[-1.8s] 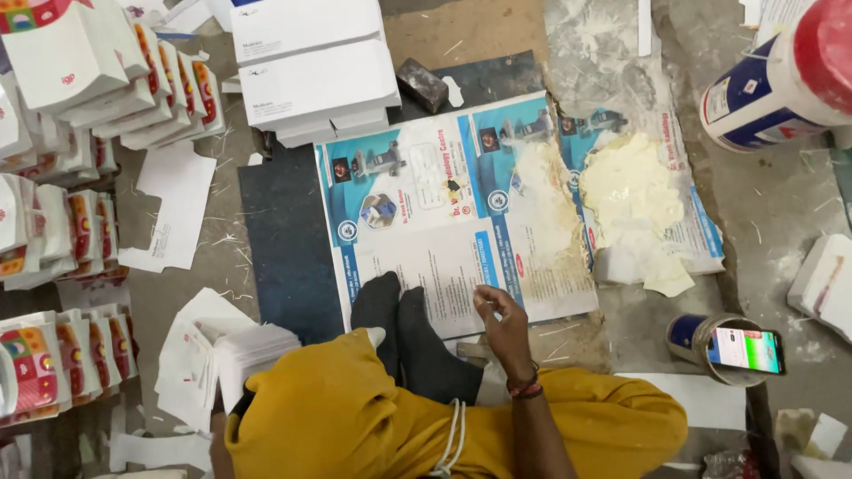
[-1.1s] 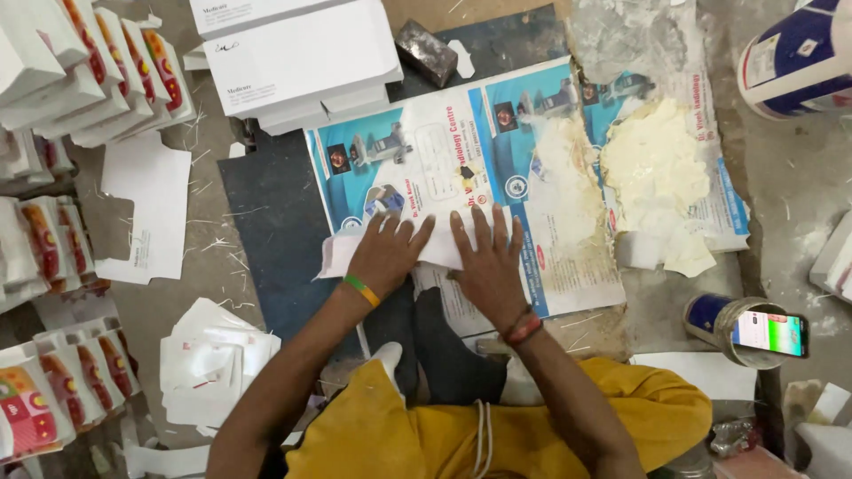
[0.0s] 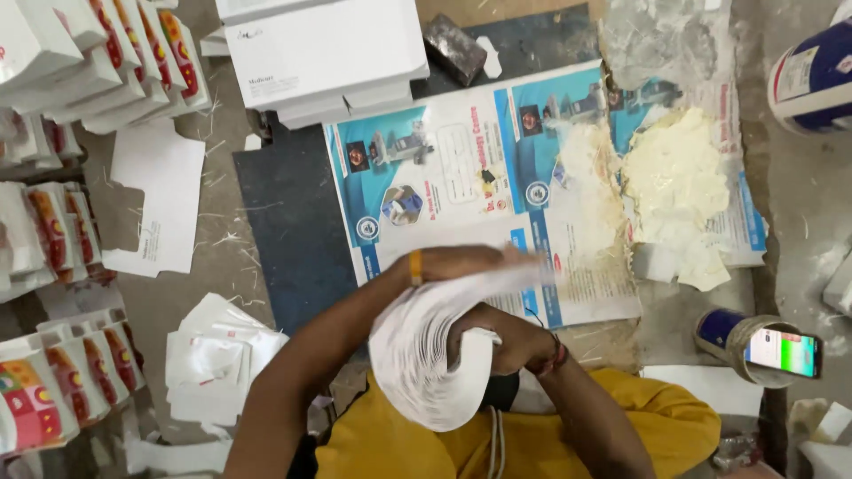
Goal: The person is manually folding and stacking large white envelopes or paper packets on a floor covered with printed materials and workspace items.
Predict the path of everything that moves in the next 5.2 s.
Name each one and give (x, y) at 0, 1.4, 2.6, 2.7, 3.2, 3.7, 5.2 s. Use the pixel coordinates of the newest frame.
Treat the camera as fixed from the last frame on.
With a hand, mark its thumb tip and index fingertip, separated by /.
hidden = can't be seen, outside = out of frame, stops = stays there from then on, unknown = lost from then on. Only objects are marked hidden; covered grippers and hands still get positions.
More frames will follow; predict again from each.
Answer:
stack of white envelopes: (423, 349) (417, 270) (431, 288) (447, 279) (430, 256) (456, 245) (464, 247)
left hand: (493, 252)/(524, 267) (329, 268)/(341, 271) (431, 307)/(431, 252) (433, 299)/(433, 243) (422, 265)/(433, 231) (496, 293)/(509, 235) (512, 281)/(537, 239)
right hand: (476, 377)/(458, 356) (469, 278)/(493, 230) (464, 290)/(473, 269) (481, 292)/(499, 243) (469, 281)/(519, 241) (517, 256)/(529, 252) (562, 233)/(575, 260)

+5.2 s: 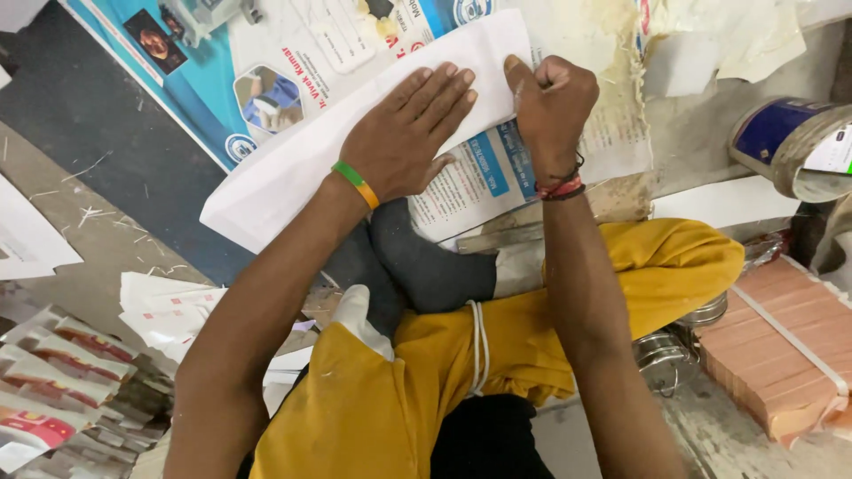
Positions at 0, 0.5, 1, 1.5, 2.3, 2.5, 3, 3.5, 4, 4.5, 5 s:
stack of white envelopes: (370, 133) (378, 117) (378, 119) (347, 129) (359, 132) (359, 131) (366, 120) (357, 144) (366, 142) (355, 120) (353, 120)
white glue sponge: (680, 64) (680, 64) (716, 39) (650, 95) (589, 69) (749, 15) (522, 57) (417, 111) (406, 99) (447, 117) (482, 86)
left hand: (454, 159)/(472, 86) (474, 173)/(498, 77) (483, 137)/(517, 75) (427, 184)/(392, 73) (418, 179)/(377, 92) (414, 170)/(375, 89) (418, 177)/(383, 89) (413, 183)/(354, 101) (411, 171)/(340, 81) (416, 150)/(342, 79) (417, 156)/(347, 89)
right hand: (513, 56)/(539, 97) (704, 77)/(719, 74) (703, 58)/(755, 21) (704, 100)/(682, 53) (575, 81)/(624, 40) (740, 32)/(816, 2) (503, 70)/(538, 16) (435, 133)/(420, 95) (435, 117)/(396, 84) (476, 137)/(449, 105) (479, 115)/(497, 73)

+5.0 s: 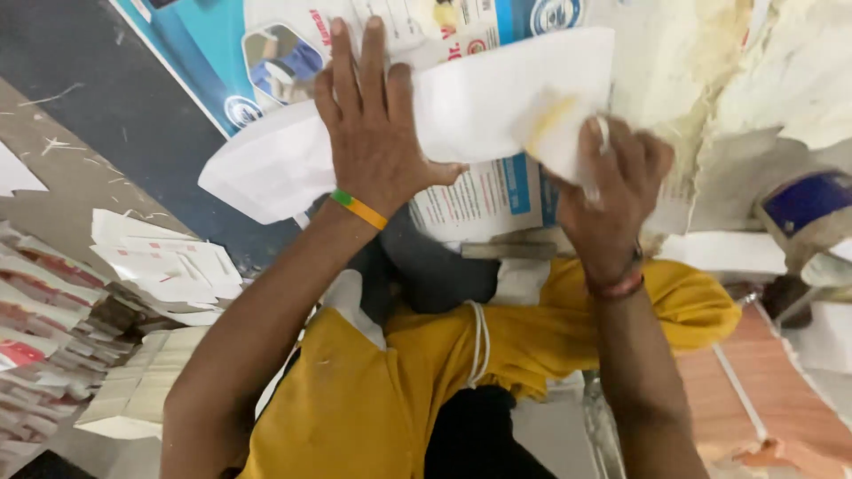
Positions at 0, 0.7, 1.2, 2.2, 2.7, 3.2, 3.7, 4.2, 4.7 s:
stack of white envelopes: (406, 122) (417, 139) (423, 135) (399, 147) (404, 146) (395, 131) stops
white glue sponge: (566, 136) (613, 94) (499, 141) (606, 152) (567, 93) (476, 165) (796, 153) stops
left hand: (463, 176)/(410, 88) (457, 169)/(397, 70) (450, 175)/(406, 68) (443, 187)/(387, 74) (444, 198)/(383, 83) (442, 188)/(387, 75) (441, 195)/(381, 83) (444, 183)/(374, 71) (441, 181)/(376, 66)
right hand: (547, 159)/(586, 125) (573, 113)/(636, 58) (478, 154)/(504, 111) (564, 156)/(673, 123) (536, 93)/(599, 53) (468, 175)/(530, 142) (741, 123)/(832, 82) (574, 155)/(628, 93) (527, 196)/(586, 149)

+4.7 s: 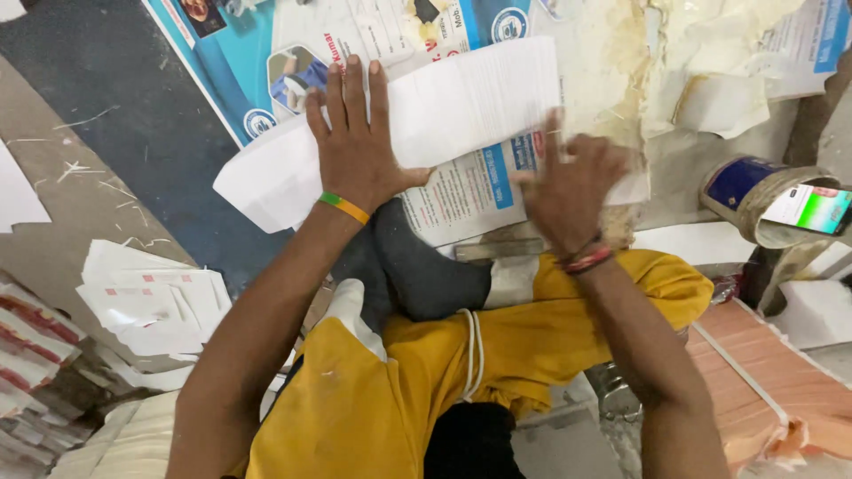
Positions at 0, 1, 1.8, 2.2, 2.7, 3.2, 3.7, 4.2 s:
stack of white envelopes: (389, 126) (395, 122) (421, 156) (366, 232) (389, 230) (377, 170) (337, 204) (339, 194)
left hand: (430, 168)/(366, 62) (435, 180)/(376, 72) (417, 203)/(401, 158) (370, 210)/(372, 192) (352, 263)/(359, 197) (352, 189)/(344, 142) (365, 242)/(403, 196) (371, 228)/(402, 186)
right hand: (509, 171)/(554, 116) (543, 140)/(559, 87) (470, 222)/(491, 243) (419, 228)/(417, 203) (448, 230)/(467, 190) (539, 183)/(502, 173) (454, 202)/(442, 197) (493, 165)/(505, 144)

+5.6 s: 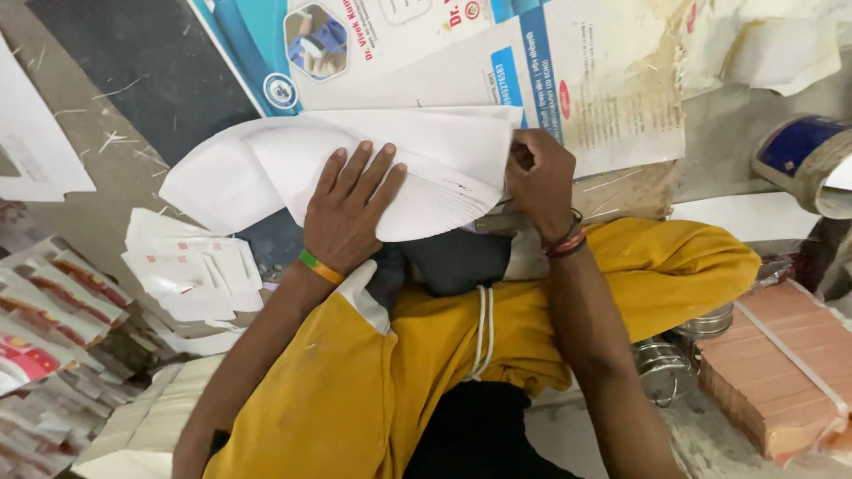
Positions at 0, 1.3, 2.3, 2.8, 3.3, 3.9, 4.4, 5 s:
stack of white envelopes: (339, 170) (336, 178) (342, 160) (353, 170) (363, 174) (349, 175) (334, 149) (334, 158)
left hand: (378, 206)/(397, 168) (380, 205)/(395, 167) (387, 210)/(397, 172) (388, 213)/(390, 178) (396, 216)/(390, 183) (391, 217)/(386, 182) (380, 208)/(382, 169) (379, 214)/(380, 182)
right hand: (492, 157)/(507, 130) (482, 153)/(499, 122) (478, 157)/(491, 128) (472, 157)/(488, 132) (462, 189)/(467, 172) (447, 176)/(469, 126) (457, 147)/(476, 114) (451, 169)/(465, 142)

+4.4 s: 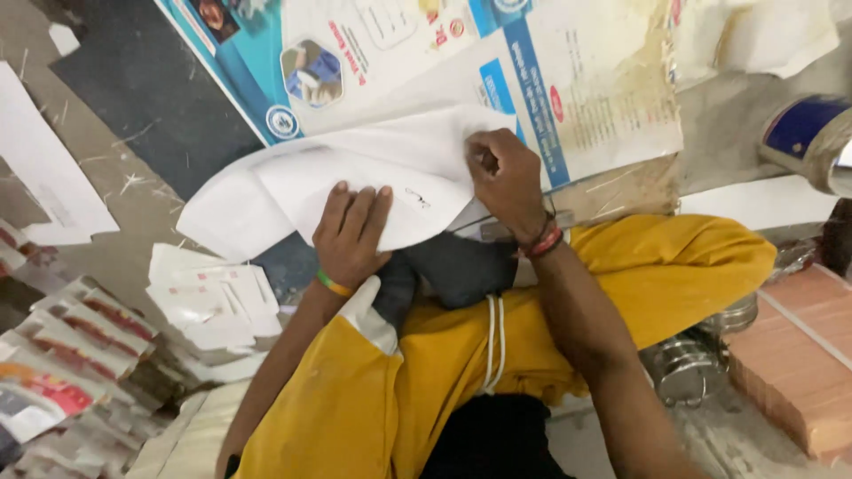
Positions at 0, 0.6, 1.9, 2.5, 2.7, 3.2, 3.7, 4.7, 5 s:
stack of white envelopes: (339, 180) (340, 188) (342, 178) (333, 199) (337, 185) (333, 205) (336, 186) (303, 204) (308, 193)
left hand: (386, 231)/(384, 195) (385, 237)/(384, 207) (383, 221)/(383, 188) (382, 227)/(375, 198) (380, 221)/(371, 195) (381, 229)/(369, 200) (380, 221)/(365, 194) (366, 231)/(339, 198) (367, 232)/(339, 201)
right hand: (456, 169)/(471, 137) (451, 190)/(462, 164) (446, 181)/(446, 172) (448, 172)/(463, 131) (444, 170)/(459, 139) (444, 179)/(450, 150) (442, 175)/(444, 165) (429, 163)/(431, 134) (415, 181)/(425, 147)

